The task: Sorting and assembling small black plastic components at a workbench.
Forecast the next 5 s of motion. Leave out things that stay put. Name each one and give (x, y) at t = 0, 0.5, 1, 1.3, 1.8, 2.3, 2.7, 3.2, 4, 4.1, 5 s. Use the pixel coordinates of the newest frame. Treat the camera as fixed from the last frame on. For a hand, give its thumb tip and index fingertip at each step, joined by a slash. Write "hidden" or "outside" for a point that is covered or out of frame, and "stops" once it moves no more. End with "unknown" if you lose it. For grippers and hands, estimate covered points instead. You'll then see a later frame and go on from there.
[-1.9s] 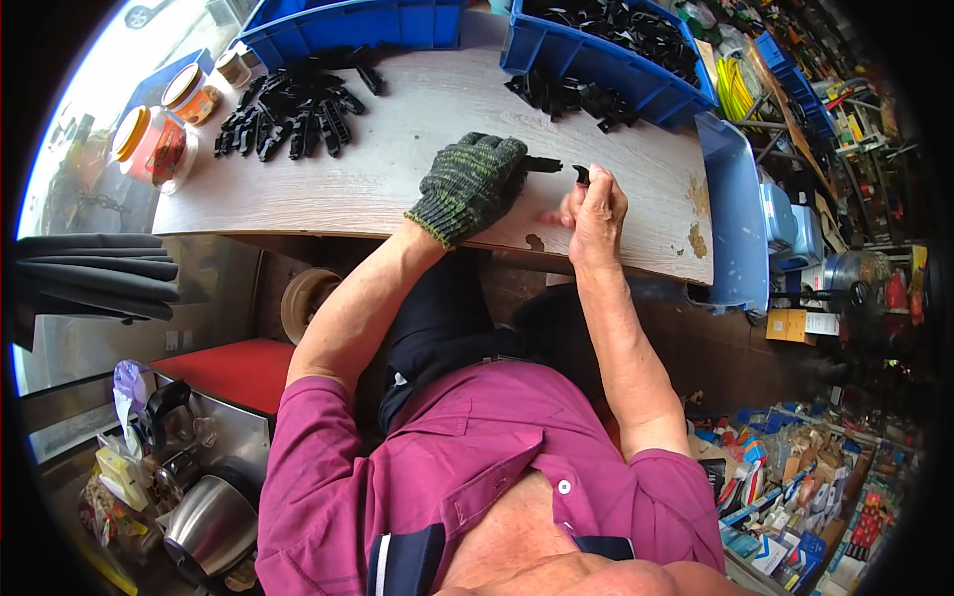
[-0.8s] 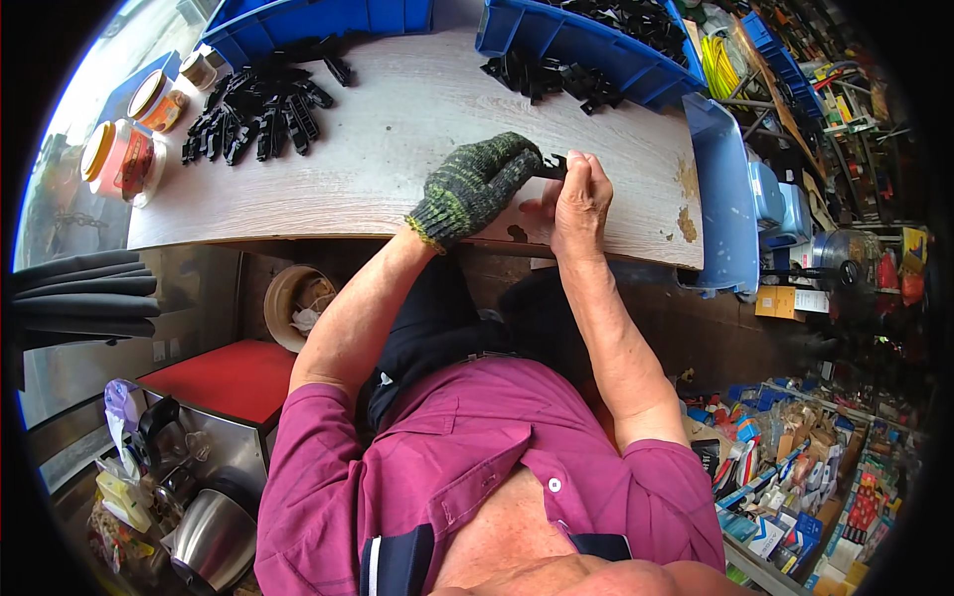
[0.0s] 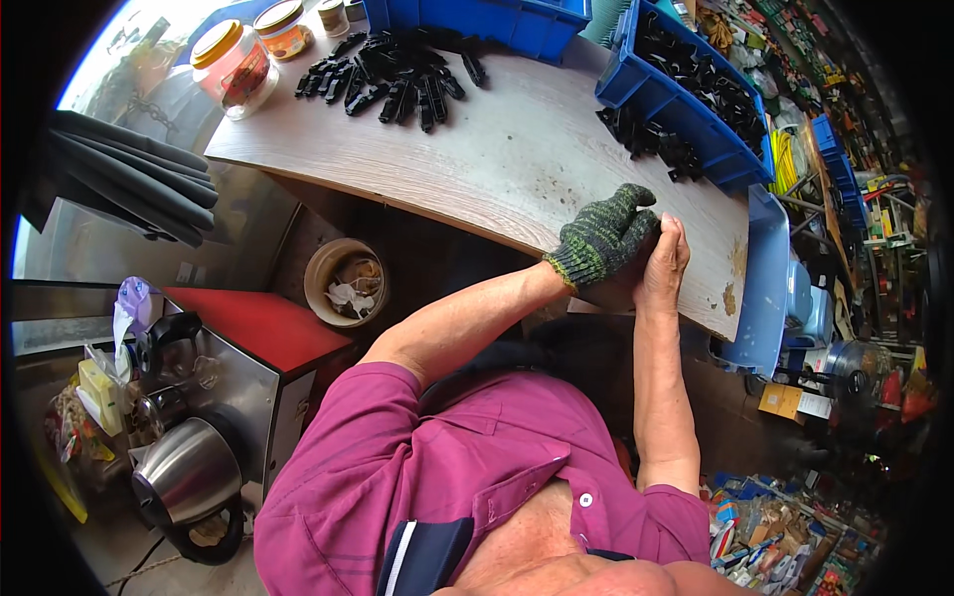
long black plastic part: (646, 220) (654, 221) (742, 216) stops
small black plastic clip: hidden hidden (672, 174) (672, 176) (660, 191) (657, 200) (653, 209) (661, 210) (657, 215) (652, 215) hidden
long black plastic part: hidden hidden hidden hidden hidden hidden hidden (507, 115) (647, 225) (645, 223) (720, 220)
left hand: (645, 224)/(647, 202) (643, 218)/(643, 200) (649, 243)/(652, 223) (648, 243)/(653, 223) (659, 212)/(651, 187) (641, 223)/(641, 204) (450, 105)/(446, 84) (489, 126)/(501, 110) (625, 215)/(630, 212) (627, 211)/(630, 209) (455, 115)/(456, 101)
right hand: (667, 215)/(657, 225) (680, 218)/(665, 232) (713, 195)/(702, 206) (681, 173)/(679, 182) (667, 197)/(661, 203) (662, 194)/(647, 206) (666, 198)/(656, 223) (674, 204)/(656, 225) (672, 213)/(649, 222) (671, 214)/(649, 217) (739, 227)/(725, 232)

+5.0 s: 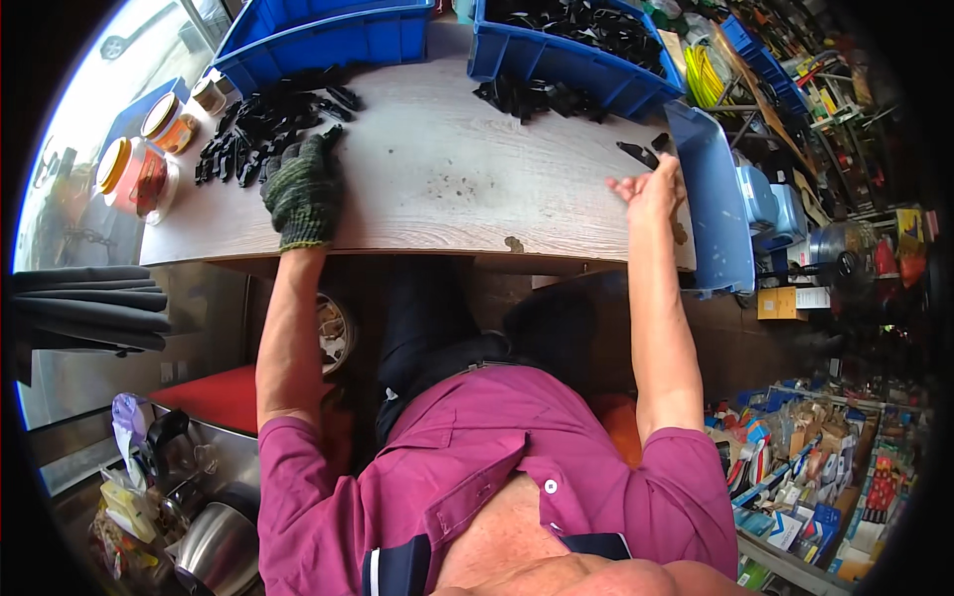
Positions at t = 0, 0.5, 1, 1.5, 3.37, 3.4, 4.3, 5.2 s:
long black plastic part: (638, 153) (649, 146) (661, 138) stops
long black plastic part: (331, 136) (439, 145) (440, 145) hidden (424, 153) (424, 153) (511, 175) (566, 181)
small black plastic clip: hidden hidden (603, 133) (597, 132) (527, 166) (529, 167) (556, 171) hidden
left hand: (337, 149)/(335, 136) (425, 156)/(429, 147) (428, 157)/(425, 146) unknown
right hand: (663, 153)/(651, 164) (613, 112)/(613, 125) (602, 112)/(603, 125) (610, 123)/(612, 130) (539, 156)/(539, 168) (537, 158)/(537, 169) (569, 158)/(552, 179) (589, 164)/(581, 188)

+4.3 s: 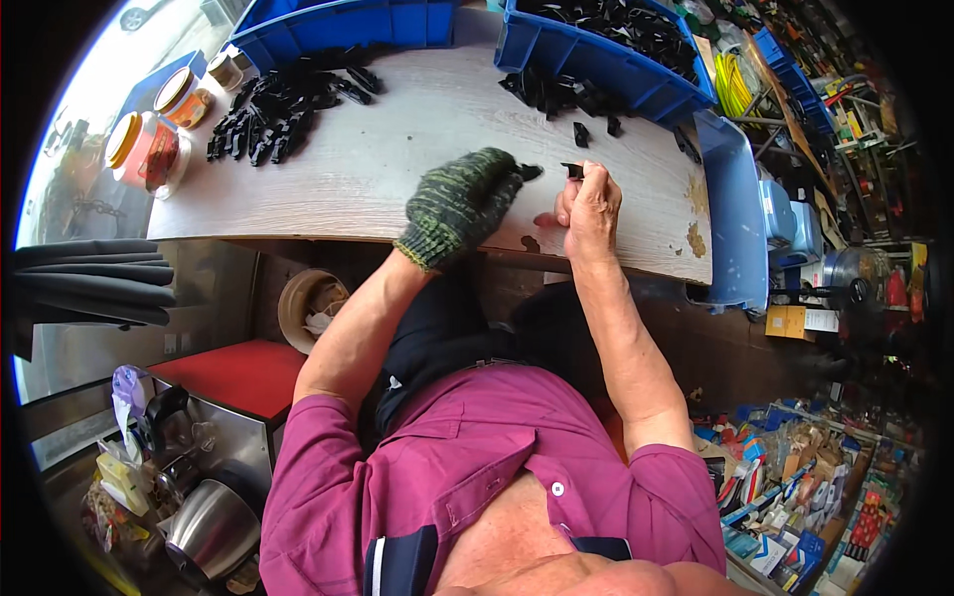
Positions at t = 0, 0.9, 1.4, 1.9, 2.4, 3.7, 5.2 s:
long black plastic part: (528, 171) (584, 180) hidden hidden hidden hidden hidden
small black plastic clip: (581, 134) (581, 134) (581, 134) (578, 135) (557, 145) (566, 159) hidden
long black plastic part: hidden hidden hidden hidden (479, 119) (555, 173) (551, 173)
left hand: (511, 179)/(506, 164) (467, 144)/(453, 125) (336, 122)/(334, 107) (385, 118)/(370, 104) (520, 181)/(503, 146) (534, 174)/(535, 161) (352, 108)/(338, 109)
right hand: (588, 157)/(570, 178) (609, 165)/(599, 188) (693, 159)/(685, 173) (583, 123)/(598, 137) (561, 134)/(562, 147) (587, 155)/(568, 166) (581, 155)/(570, 177)

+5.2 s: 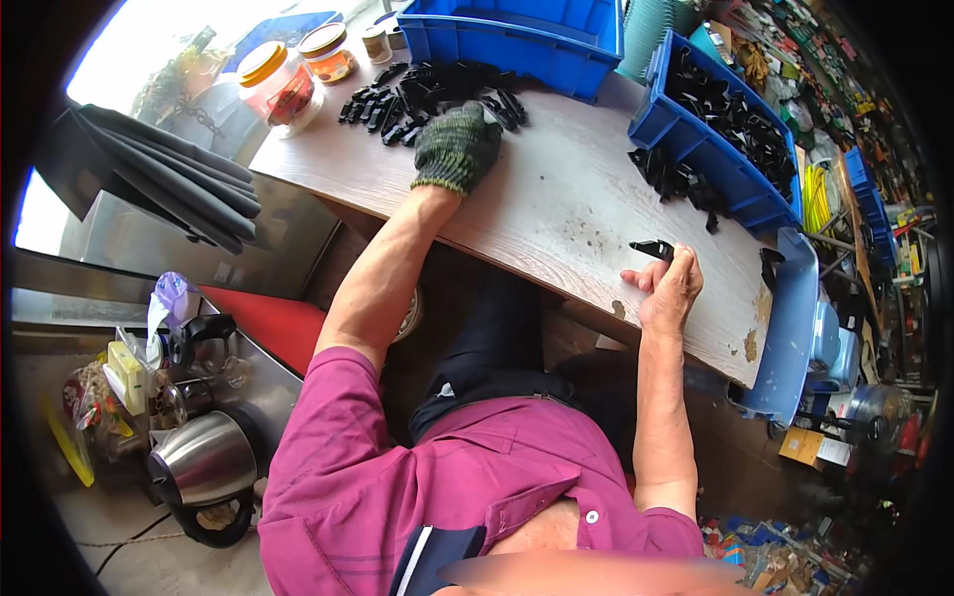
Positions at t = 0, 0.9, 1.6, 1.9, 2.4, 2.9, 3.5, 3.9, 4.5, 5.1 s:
small black plastic clip: (711, 222) hidden (663, 234) (658, 252) (656, 250) (653, 247) (666, 248) hidden hidden hidden
long black plastic part: hidden (602, 195) (577, 202) (565, 205) (565, 205) (608, 207) (665, 262) (698, 257) (733, 252) hidden
long black plastic part: hidden (418, 137) (418, 137) (418, 137) (418, 137) (418, 137) (418, 137) (418, 137) (506, 160) (599, 195)
left hand: (492, 127)/(477, 122) (575, 202)/(583, 188) (629, 234)/(636, 210) (649, 248)/(655, 229) (639, 242)/(641, 230) (614, 211)/(603, 184) (635, 253)/(638, 240) (668, 257)/(666, 228) (456, 149)/(436, 136) (579, 207)/(592, 190)
right hand: (681, 241)/(666, 257) (700, 210)/(707, 223) (680, 226)/(670, 240) (668, 232)/(661, 253) (652, 234)/(642, 235) (665, 236)/(651, 256) (684, 237)/(661, 251) (686, 245)/(675, 262) (747, 255)/(730, 265) (721, 219)/(734, 216)

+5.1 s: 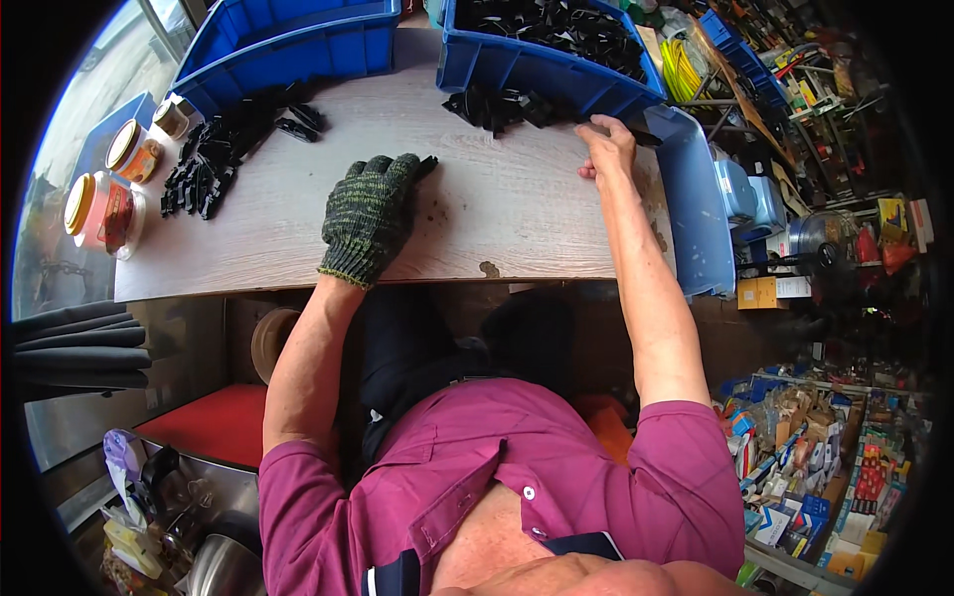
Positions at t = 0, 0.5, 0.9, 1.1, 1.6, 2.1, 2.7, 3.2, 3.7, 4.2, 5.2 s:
long black plastic part: (425, 165) (424, 167) (413, 173) (408, 176) (408, 176) (508, 204) (556, 175) (586, 159) hidden hidden hidden
small black plastic clip: hidden hidden (542, 158) (512, 178) (504, 195) (525, 186) hidden hidden hidden hidden hidden
long black plastic part: hidden hidden hidden hidden hidden hidden hidden hidden hidden (423, 164) (389, 165)
left hand: (411, 186)/(418, 163) (415, 179)/(412, 161) (453, 192)/(449, 162) (511, 199)/(501, 169) (482, 204)/(475, 185) (487, 210)/(487, 193) (521, 197)/(518, 174) (302, 148)/(304, 119) (403, 177)/(418, 152) (416, 174)/(417, 154) (467, 173)/(465, 158)
right hand: (578, 127)/(592, 118) (567, 121)/(579, 125) (548, 153)/(547, 167) (520, 173)/(518, 184) (511, 176)/(512, 201) (542, 174)/(526, 193) (548, 181)/(543, 204) (613, 156)/(598, 176) (580, 115)/(586, 126) (561, 103)/(566, 112) (481, 177)/(473, 183)

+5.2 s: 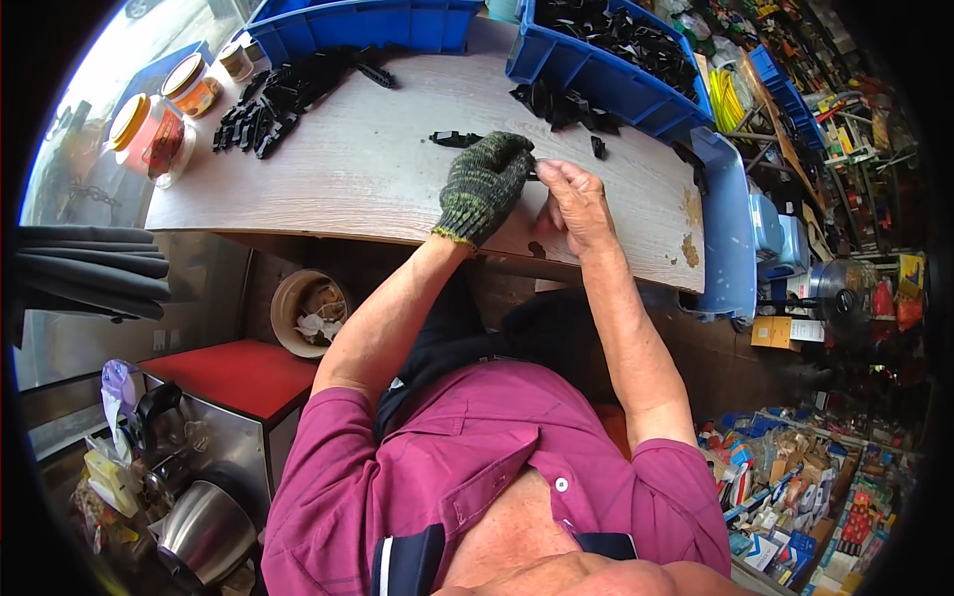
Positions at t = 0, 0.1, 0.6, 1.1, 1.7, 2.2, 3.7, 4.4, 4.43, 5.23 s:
long black plastic part: (455, 139) (455, 139) (487, 143) (556, 185) (575, 188) (664, 177) hidden hidden hidden hidden
small black plastic clip: (532, 168) (531, 169) (560, 174) (565, 175) hidden hidden hidden hidden hidden hidden
small black plastic clip: (598, 146) (598, 146) (598, 146) (598, 146) (598, 146) (598, 146) (561, 174) (569, 171) (572, 172) hidden
long black plastic part: hidden hidden hidden hidden hidden (372, 124) (461, 135) (504, 147) (516, 155) hidden
left hand: (528, 158)/(528, 145) (530, 155)/(528, 148) (471, 150)/(467, 133) (537, 180)/(540, 169) (427, 125)/(403, 110) (372, 154)/(370, 139) (551, 156)/(545, 151) (485, 154)/(479, 147) (499, 164)/(496, 154) (577, 188)/(574, 167)
right hand: (541, 164)/(530, 170) (540, 165)/(530, 172) (572, 158)/(564, 182) (582, 164)/(569, 186) (600, 171)/(586, 187) (690, 172)/(676, 185) (568, 167)/(558, 171) (584, 160)/(572, 183) (587, 161)/(574, 184) (595, 175)/(586, 193)

